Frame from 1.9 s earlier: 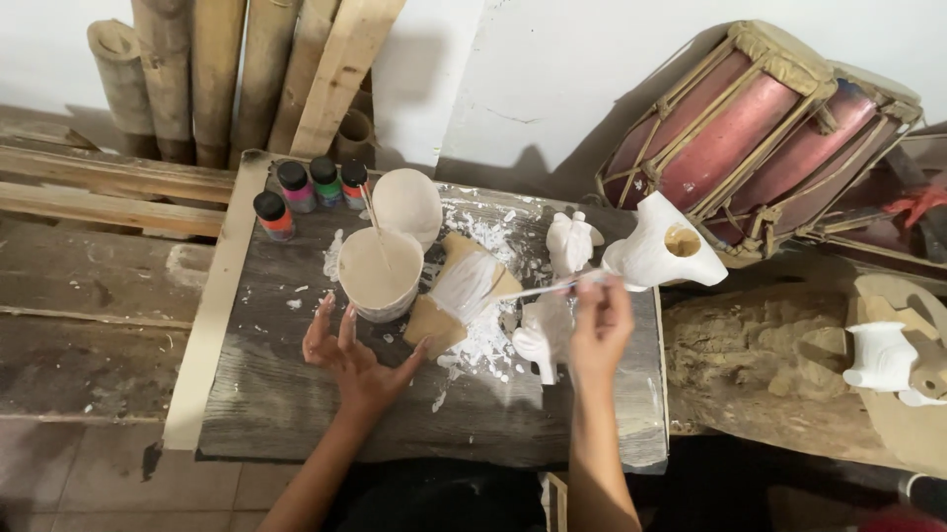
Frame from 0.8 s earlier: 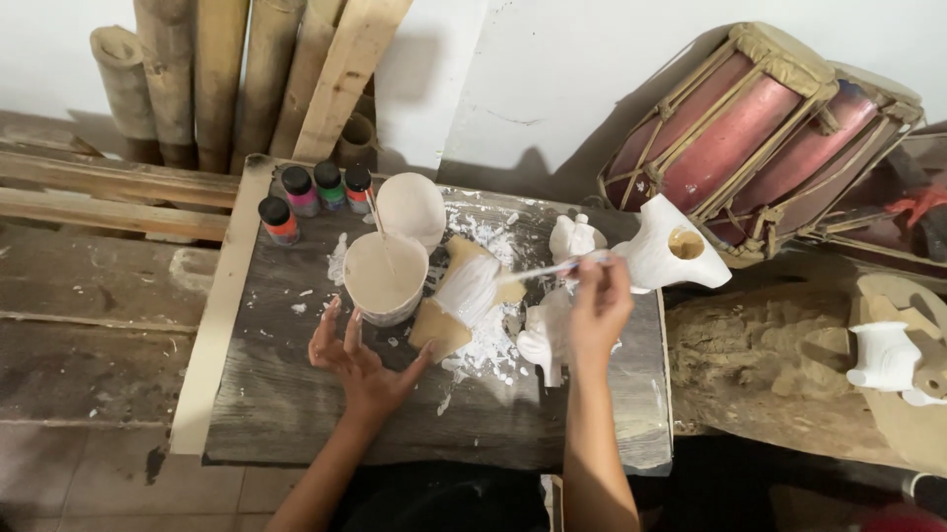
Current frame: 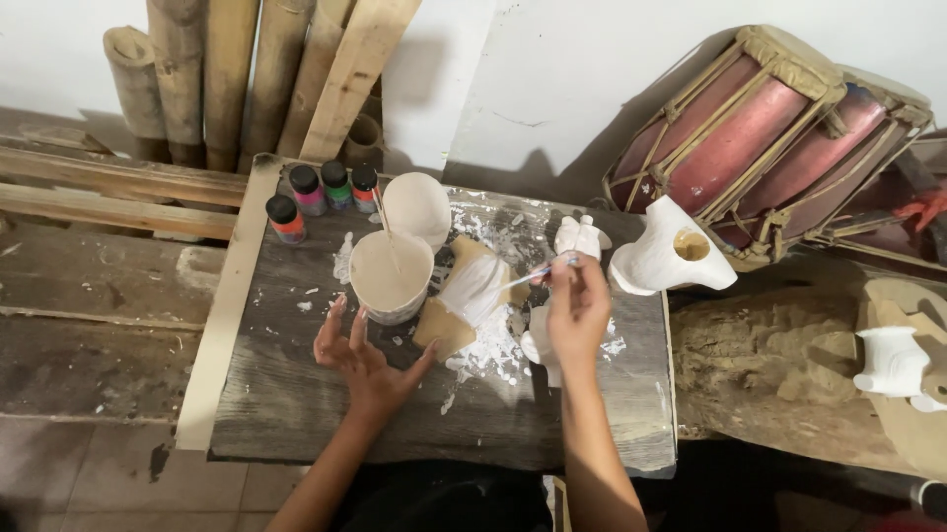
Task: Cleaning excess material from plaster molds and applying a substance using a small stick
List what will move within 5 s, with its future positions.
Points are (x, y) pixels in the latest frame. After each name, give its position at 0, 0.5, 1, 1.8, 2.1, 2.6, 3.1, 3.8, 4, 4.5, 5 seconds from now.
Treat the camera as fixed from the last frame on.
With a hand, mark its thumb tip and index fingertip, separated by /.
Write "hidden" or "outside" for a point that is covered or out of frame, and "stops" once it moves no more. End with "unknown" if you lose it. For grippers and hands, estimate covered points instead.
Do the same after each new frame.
thin white paintbrush: (533, 275) (535, 260) (548, 251) (539, 259) (540, 266) (540, 265) (559, 256) (552, 280) (553, 262) (548, 274) (398, 268)
left hand: (434, 341)/(368, 312) (434, 341)/(368, 313) (436, 341)/(368, 313) (437, 340)/(369, 311) (437, 342)/(369, 312) (436, 341)/(368, 312) (436, 340)/(369, 311) (436, 341)/(370, 310) (435, 339)/(364, 311) (420, 311)/(342, 275) (421, 314)/(324, 287)
right hand: (567, 261)/(560, 258) (569, 247)/(561, 245) (583, 237)/(578, 236) (572, 245)/(569, 242) (577, 245)/(575, 244) (585, 243)/(584, 243) (608, 239)/(604, 239) (596, 272)/(588, 271) (600, 252)/(593, 251) (592, 271)/(587, 265) (385, 286)/(385, 277)

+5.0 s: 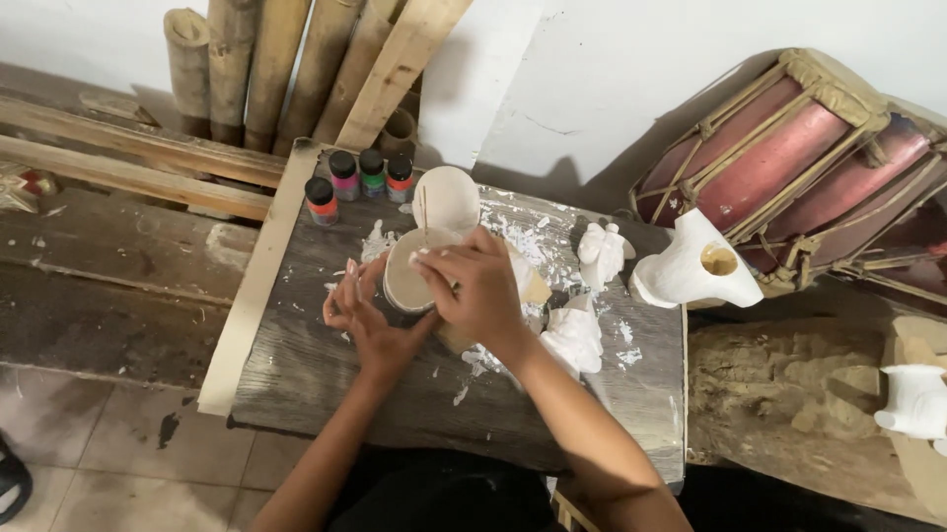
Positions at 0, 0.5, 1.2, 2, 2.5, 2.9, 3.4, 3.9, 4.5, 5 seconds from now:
thin white paintbrush: (429, 254) (425, 252) (564, 273) (553, 297) (551, 310) (550, 314) (552, 313) (528, 286) (528, 294) (528, 297)
left hand: (443, 304)/(355, 268) (440, 302)/(358, 266) (447, 337)/(369, 297) (454, 336)/(388, 299) stops
right hand: (415, 270)/(416, 262) (418, 267)/(414, 258) (605, 266)/(610, 263) (587, 290)/(591, 284) (589, 303)/(593, 296) (588, 307)/(594, 301) (590, 308)/(594, 299) (546, 289)/(542, 280) (557, 295)/(548, 283) (556, 299)/(552, 289)

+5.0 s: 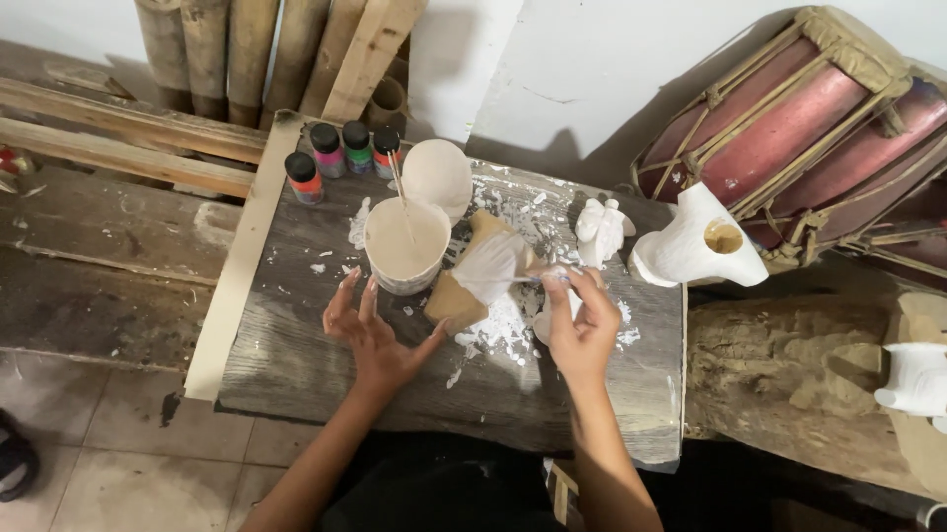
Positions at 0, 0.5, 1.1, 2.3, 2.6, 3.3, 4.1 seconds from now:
thin white paintbrush: (521, 278) (535, 289) (538, 306) (535, 302) (533, 318) (541, 312) (543, 303)
right hand: (549, 280)/(545, 270) (567, 291)/(559, 281) (577, 310)/(576, 301) (560, 303)/(556, 299) (571, 322)/(567, 315) (573, 317)/(569, 312) (570, 308)/(567, 304)

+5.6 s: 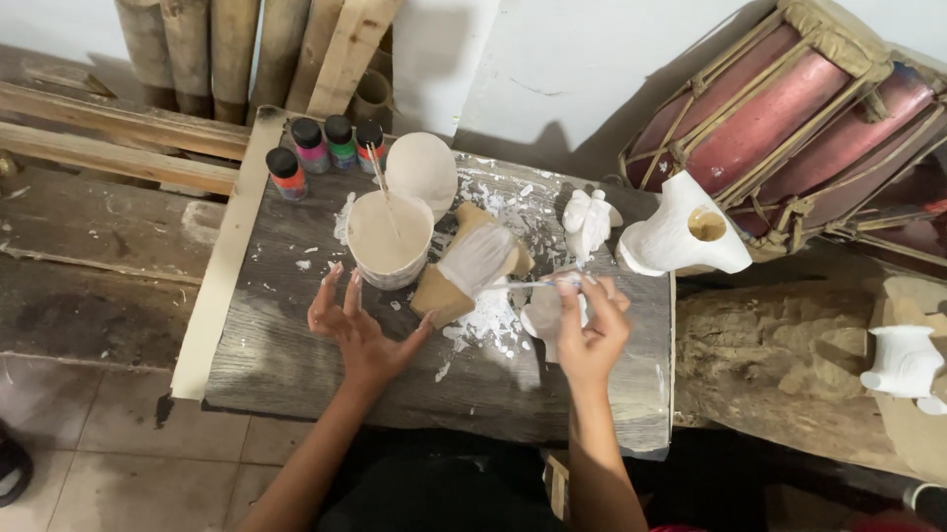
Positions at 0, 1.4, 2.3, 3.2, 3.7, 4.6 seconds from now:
thin white paintbrush: (530, 285) (545, 280) (550, 279) (565, 231) (460, 226) (427, 237)
left hand: (431, 313)/(362, 278) (432, 313)/(366, 279) (432, 313)/(367, 280) (431, 312)/(342, 270) (424, 277)/(307, 224) (413, 292)/(314, 237)
right hand: (563, 284)/(562, 279) (568, 286)/(575, 282) (577, 281)/(580, 277) (600, 233)/(600, 230) (492, 224)/(487, 214) (433, 239)/(427, 241)

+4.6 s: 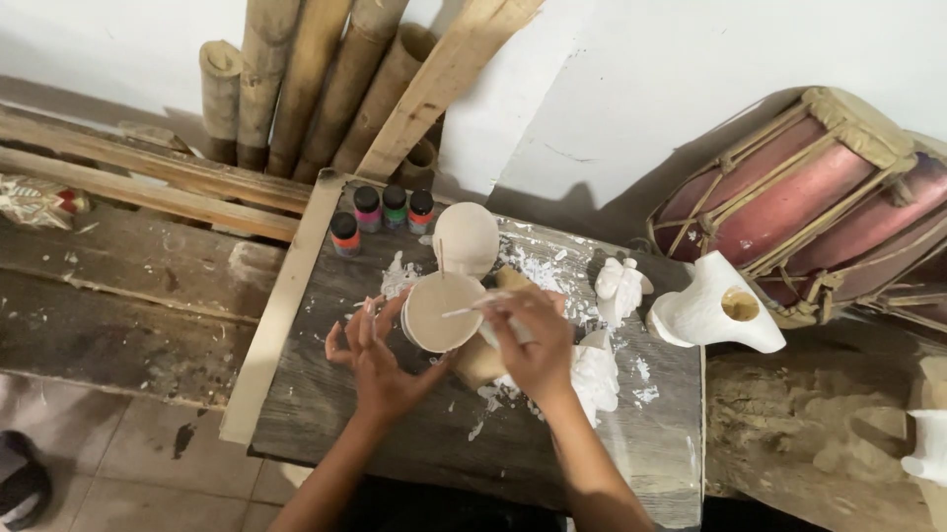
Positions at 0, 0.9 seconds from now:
thin white paintbrush: (476, 307) (602, 313)
left hand: (454, 352)/(372, 300) (485, 388)/(475, 373)
right hand: (482, 309)/(476, 311) (646, 323)/(641, 318)

